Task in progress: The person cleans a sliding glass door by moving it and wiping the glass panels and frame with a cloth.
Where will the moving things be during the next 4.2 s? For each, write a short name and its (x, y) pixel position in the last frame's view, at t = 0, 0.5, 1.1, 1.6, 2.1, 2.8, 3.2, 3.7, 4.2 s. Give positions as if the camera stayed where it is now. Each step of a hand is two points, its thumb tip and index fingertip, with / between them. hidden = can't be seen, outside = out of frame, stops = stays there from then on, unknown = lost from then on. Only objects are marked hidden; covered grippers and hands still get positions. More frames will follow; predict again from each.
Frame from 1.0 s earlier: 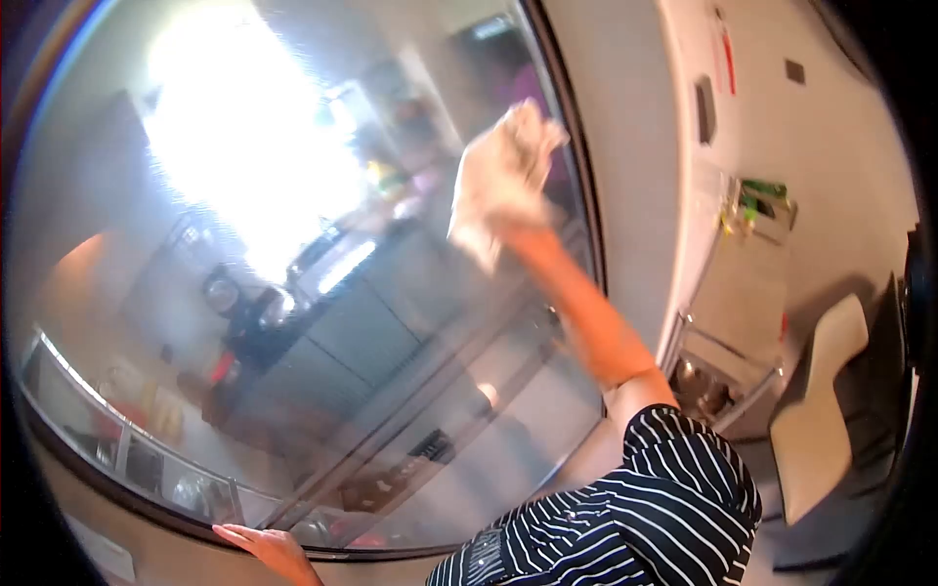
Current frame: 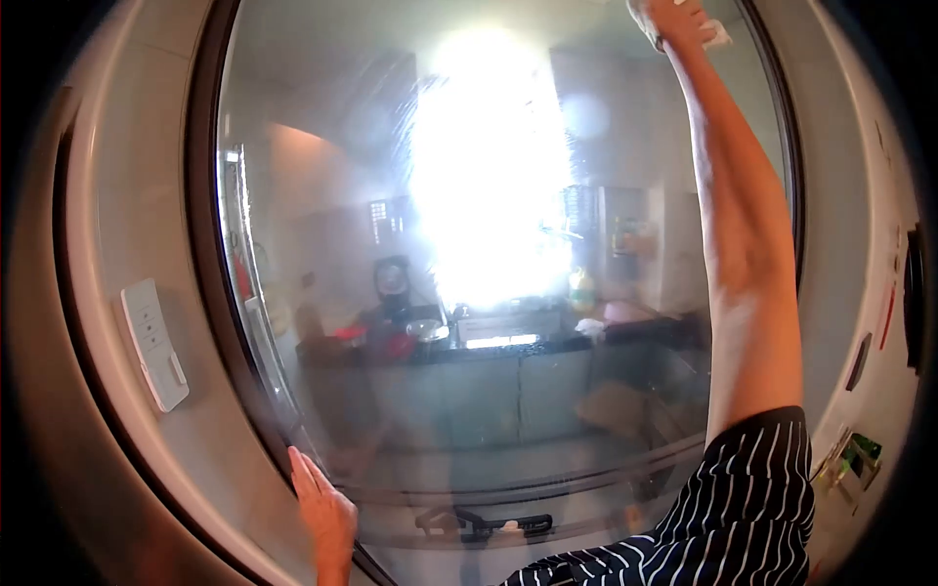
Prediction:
white cleaning cloth: (677, 21) (259, 240) (737, 46) (612, 95) (682, 165) (723, 307) (725, 436) (737, 350) (449, 484)
right hand: outside (251, 238)/(228, 231) (729, 42)/(725, 21) (610, 115)/(602, 81) (705, 157)/(718, 131) (723, 281)/(744, 262) (725, 410)/(736, 401) (724, 343)/(743, 324) (442, 498)/(433, 470)

